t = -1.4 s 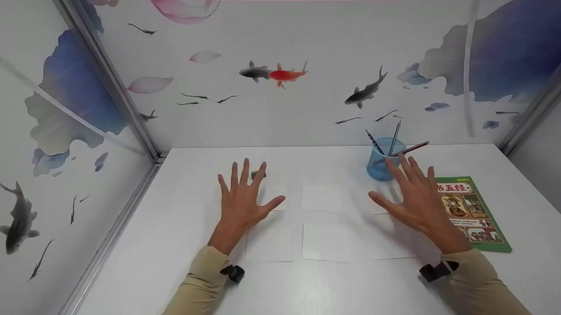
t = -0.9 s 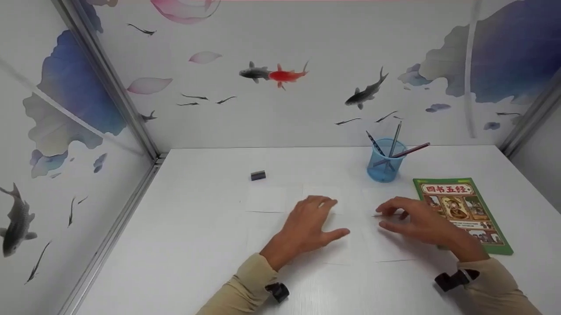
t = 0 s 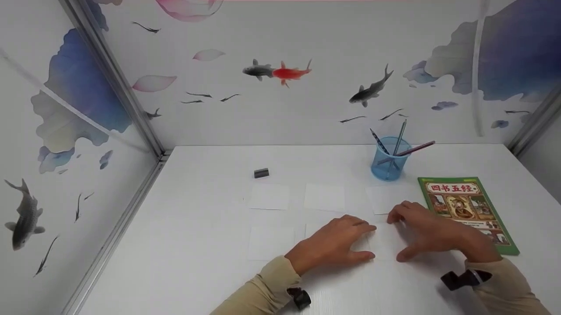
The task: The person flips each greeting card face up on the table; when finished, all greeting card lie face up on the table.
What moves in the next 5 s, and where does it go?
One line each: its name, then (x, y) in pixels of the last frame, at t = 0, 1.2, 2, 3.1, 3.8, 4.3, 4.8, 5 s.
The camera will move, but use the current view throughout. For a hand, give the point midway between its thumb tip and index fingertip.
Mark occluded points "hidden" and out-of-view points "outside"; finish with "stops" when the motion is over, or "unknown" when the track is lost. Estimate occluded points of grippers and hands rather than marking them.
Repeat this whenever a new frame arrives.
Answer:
greeting card with pink carnations: (394, 241) (369, 219) (391, 241) (400, 240) stops
greeting card reading 桃李满天下: (327, 243) (327, 243) (327, 243) (327, 243) (327, 241) (333, 216) (326, 215) (327, 212)
left hand: (377, 242) (359, 213) (376, 243) (327, 239) (320, 242) (326, 221) (325, 210) (322, 208)
right hand: (392, 240) (379, 206) (388, 229) (354, 230) (339, 239) (339, 202) (333, 204) (339, 202)

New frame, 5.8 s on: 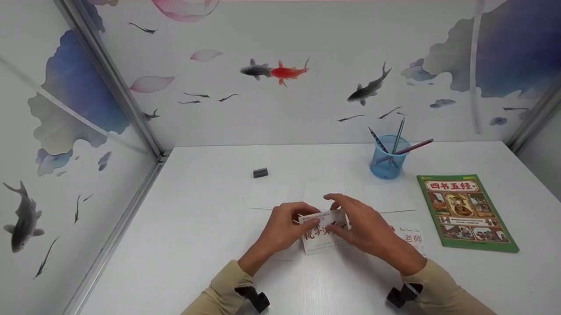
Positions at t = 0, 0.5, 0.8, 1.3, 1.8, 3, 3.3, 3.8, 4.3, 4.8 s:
greeting card with plum blossoms: (271, 242) (271, 242) (271, 242) (271, 242) (271, 242) (271, 242) (271, 242) (273, 244) (276, 216) (274, 213)
left hand: (324, 217) (321, 232) (321, 233) (290, 226) (275, 239) (274, 242) (272, 245) (271, 243) (276, 204) (280, 203)
right hand: (329, 215) (335, 230) (336, 230) (298, 232) (282, 242) (283, 243) (282, 243) (282, 243) (280, 209) (284, 204)

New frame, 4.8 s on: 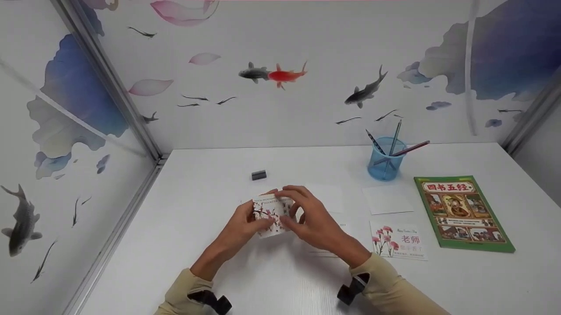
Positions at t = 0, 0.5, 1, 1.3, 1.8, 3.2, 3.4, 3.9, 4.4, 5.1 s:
greeting card with plum blossoms: (273, 215) (278, 203) (265, 231) (268, 233) (269, 236) stops
greeting card reading 老师您辛苦了: (387, 200) (387, 200) (387, 200) (387, 200) (387, 200) (386, 201) (384, 198) (384, 185) (367, 184) (367, 189)
left hand: (279, 205) (270, 201) (271, 215) (273, 226) (275, 229) (375, 210) (377, 210) (379, 204) (366, 191) (361, 187)
right hand: (282, 206) (293, 197) (280, 228) (280, 239) (282, 240) (389, 204) (391, 203) (386, 186) (372, 193) (388, 177)

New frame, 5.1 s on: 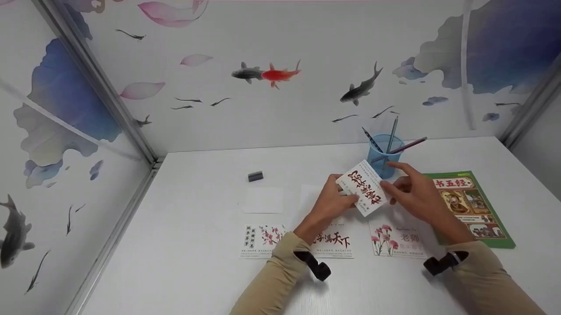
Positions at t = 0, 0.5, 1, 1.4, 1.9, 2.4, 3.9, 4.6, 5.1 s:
greeting card reading 老师您辛苦了: (365, 188) (371, 198) (381, 195) stops
greeting card reading 师恩难忘: (316, 196) (316, 196) (316, 196) (316, 196) (316, 196) (316, 196) (317, 182) (317, 189) (320, 182)
left hand: (358, 186) (365, 182) (373, 206) (377, 216) (324, 198) (307, 199) (319, 189) (325, 195) (318, 190)
right hand: (385, 175) (380, 180) (390, 197) (389, 203) (360, 198) (334, 198) (322, 179) (325, 178) (334, 171)

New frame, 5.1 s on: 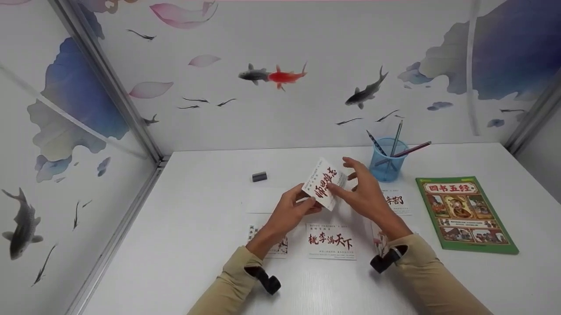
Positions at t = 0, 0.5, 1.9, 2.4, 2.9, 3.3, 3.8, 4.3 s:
greeting card reading 师恩难忘: (324, 184) (320, 185) (326, 201) stops
greeting card with sunflowers: (266, 200) (266, 200) (266, 200) (266, 200) (266, 200) (270, 200) (274, 197) (269, 185)
left hand: (322, 191) (303, 183) (295, 200) (262, 203) (265, 203) (266, 202) (271, 200) (278, 196)
right hand: (338, 173) (334, 184) (330, 195) (287, 198) (282, 197) (286, 199) (287, 192) (280, 181)

